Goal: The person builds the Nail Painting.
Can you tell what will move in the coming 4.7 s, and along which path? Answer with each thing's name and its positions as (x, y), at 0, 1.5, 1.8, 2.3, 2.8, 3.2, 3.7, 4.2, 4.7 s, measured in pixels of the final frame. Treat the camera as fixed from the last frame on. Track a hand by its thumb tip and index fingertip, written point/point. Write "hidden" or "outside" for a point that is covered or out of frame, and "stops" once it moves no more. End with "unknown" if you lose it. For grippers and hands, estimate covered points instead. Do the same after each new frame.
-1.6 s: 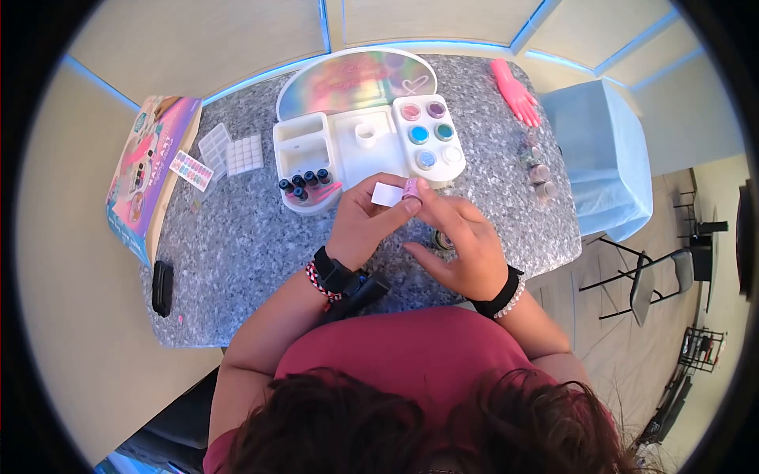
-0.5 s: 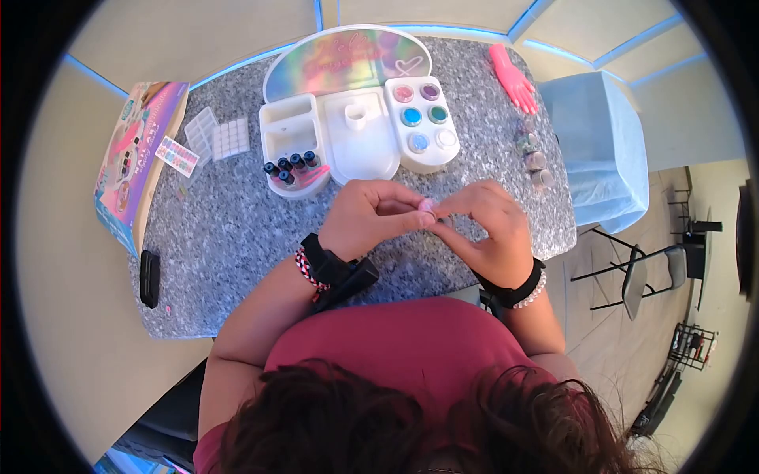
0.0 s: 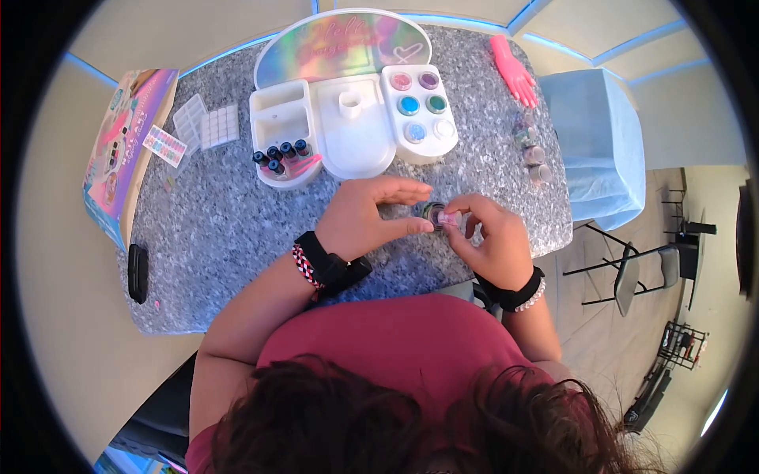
pink sticker roll: (448, 219) (433, 214) hidden hidden hidden hidden hidden hidden hidden
green sticker roll: (429, 214) (428, 213) (417, 205) (257, 123) (276, 130) stops
white and purple patterned sticker roll: (540, 174) (540, 174) (540, 174) (540, 174) (547, 172) (549, 172) (433, 177) (419, 192) (423, 200)
left hand: (427, 228)/(425, 188) (425, 216)/(418, 176) (419, 211)/(407, 165) (263, 134)/(252, 107) (239, 112)/(250, 98) (311, 136)/(325, 133) (433, 194)/(431, 166) (408, 200)/(410, 175) (414, 216)/(413, 191)
right hand: (450, 223)/(453, 210) (431, 224)/(431, 180) (421, 226)/(426, 174) (466, 214)/(473, 176) (542, 180)/(564, 163) (545, 176)/(562, 157) (446, 204)/(473, 160) (431, 214)/(457, 164) (438, 211)/(468, 160)

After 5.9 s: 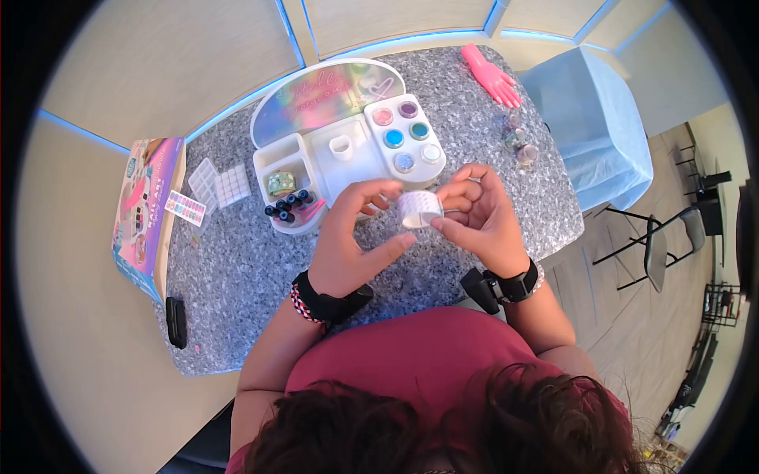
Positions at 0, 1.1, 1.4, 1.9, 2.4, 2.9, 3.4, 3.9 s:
white and purple patterned sticker roll: (419, 209) (408, 210) stops
pale pink patterned sticker roll: (527, 155) (442, 221) (422, 217) (418, 221) (415, 220) hidden hidden hidden
left hand: (407, 232)/(398, 190) (406, 230)/(401, 223) (409, 234)/(401, 226) (404, 231)/(407, 217) (408, 233)/(410, 220) (399, 226)/(399, 211) stops
right hand: (436, 222)/(455, 174) (451, 232)/(445, 203) (428, 227)/(422, 204) (418, 228)/(422, 207) (417, 223)/(430, 190) (411, 224)/(436, 186) (425, 219)/(444, 187) (511, 143)/(522, 129)

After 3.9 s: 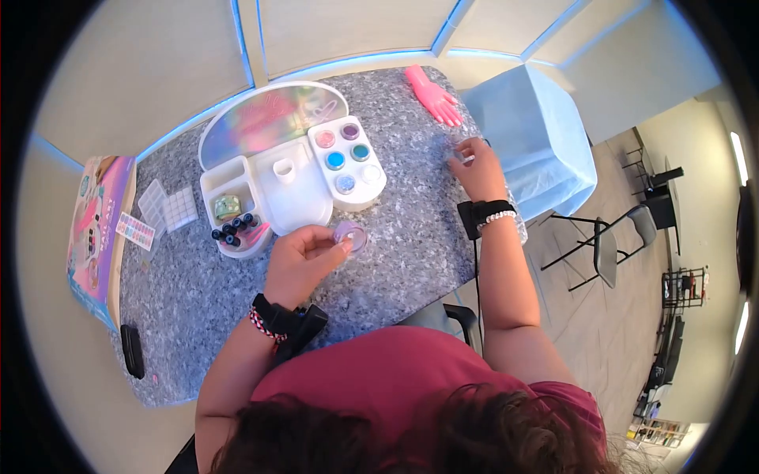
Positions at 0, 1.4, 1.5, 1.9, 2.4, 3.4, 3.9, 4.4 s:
teal patterned sticker roll: (461, 155) (353, 233) (351, 236) hidden hidden hidden hidden hidden
small pink and lilac sticker roll: (450, 139) (450, 139) (450, 139) (450, 139) (450, 139) (340, 238) (347, 241) hidden
left hand: (344, 244)/(343, 235) (344, 241)/(343, 233) (347, 242)/(344, 235) (349, 245)/(346, 237) (343, 243)/(335, 229) (335, 238)/(336, 217) (335, 243)/(338, 223) (367, 292)/(364, 249)
right hand: (451, 161)/(462, 146) (364, 248)/(360, 236) (363, 248)/(358, 237) (359, 250)/(358, 221) (363, 251)/(360, 219) (352, 247)/(343, 220) (390, 214)/(401, 194) (353, 278)/(325, 269)

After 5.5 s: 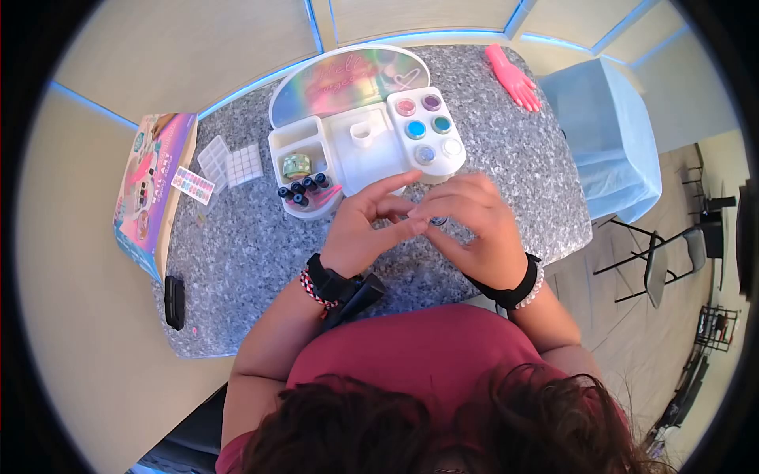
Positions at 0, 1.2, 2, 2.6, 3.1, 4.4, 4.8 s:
white and purple patterned sticker roll: (436, 219) (437, 224) (434, 227) (300, 138) (323, 154) (303, 183) (303, 183)
left hand: (420, 224)/(418, 175) (427, 241)/(428, 215) (422, 236)/(429, 209) (291, 157)/(275, 127) (297, 163)/(308, 137) (262, 214)/(269, 199) (280, 233)/(278, 207)
right hand: (434, 224)/(421, 211) (438, 227)/(439, 210) (443, 235)/(446, 221) (466, 196)/(461, 189) (474, 190)/(469, 187) (480, 141)/(464, 125) (471, 152)/(457, 132)

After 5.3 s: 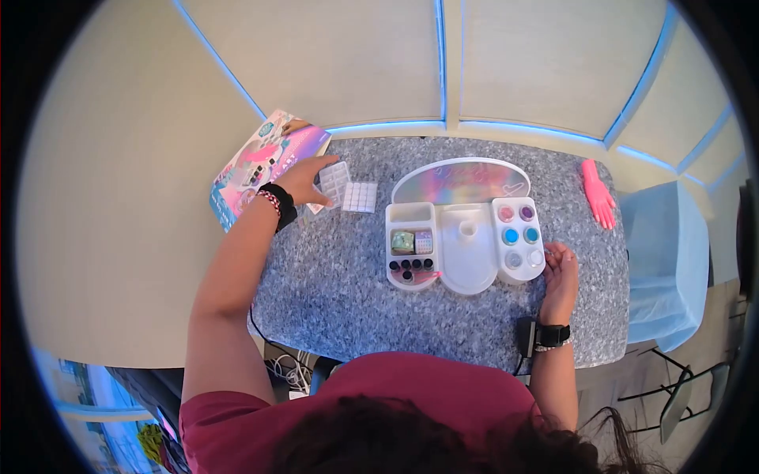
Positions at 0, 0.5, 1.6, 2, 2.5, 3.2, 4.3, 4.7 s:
clear plastic nail tray: (334, 177) (341, 167) (406, 195) stops
white grid sheet of adhesive tabs: (359, 197) (359, 197) (359, 197) (369, 222) (409, 213) (406, 205) hidden hidden
clear plastic nail tray: hidden hidden hidden hidden hidden hidden (318, 241) (409, 206)
left hand: (329, 197)/(338, 153) (334, 163)/(341, 118) (378, 186)/(378, 160) (368, 231)/(374, 198) (376, 220)/(375, 201) (397, 216)/(400, 200) (317, 250)/(300, 189) (384, 222)/(397, 196)
right hand: (570, 251)/(556, 240) (565, 251)/(555, 243) (564, 251)/(553, 243) (563, 250)/(553, 243) (563, 250)/(557, 242) (582, 269)/(570, 252) stops

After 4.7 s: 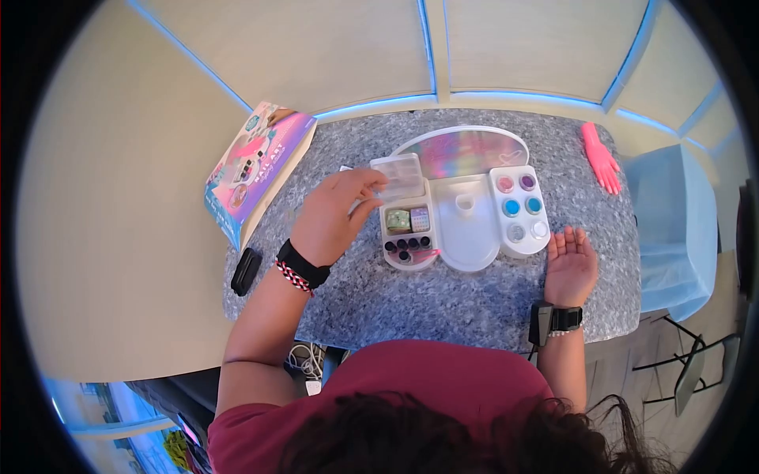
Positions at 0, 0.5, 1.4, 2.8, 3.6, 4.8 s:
colorful nail sticker sheet: (346, 169) (346, 169) (317, 187) hidden hidden hidden
pink practice hand: (600, 159) (600, 159) (600, 159) (600, 159) (600, 159) (530, 214)
left hand: (375, 204)/(385, 175) (414, 196)/(432, 185) (308, 168)/(301, 167) (297, 226)/(290, 218) (384, 199)/(390, 195) (350, 232)/(358, 217)
right hand: (588, 240)/(576, 226) (587, 239)/(575, 225) (466, 220)/(458, 194) (484, 221)/(481, 194) (563, 263)/(566, 246) (545, 212)/(518, 188)

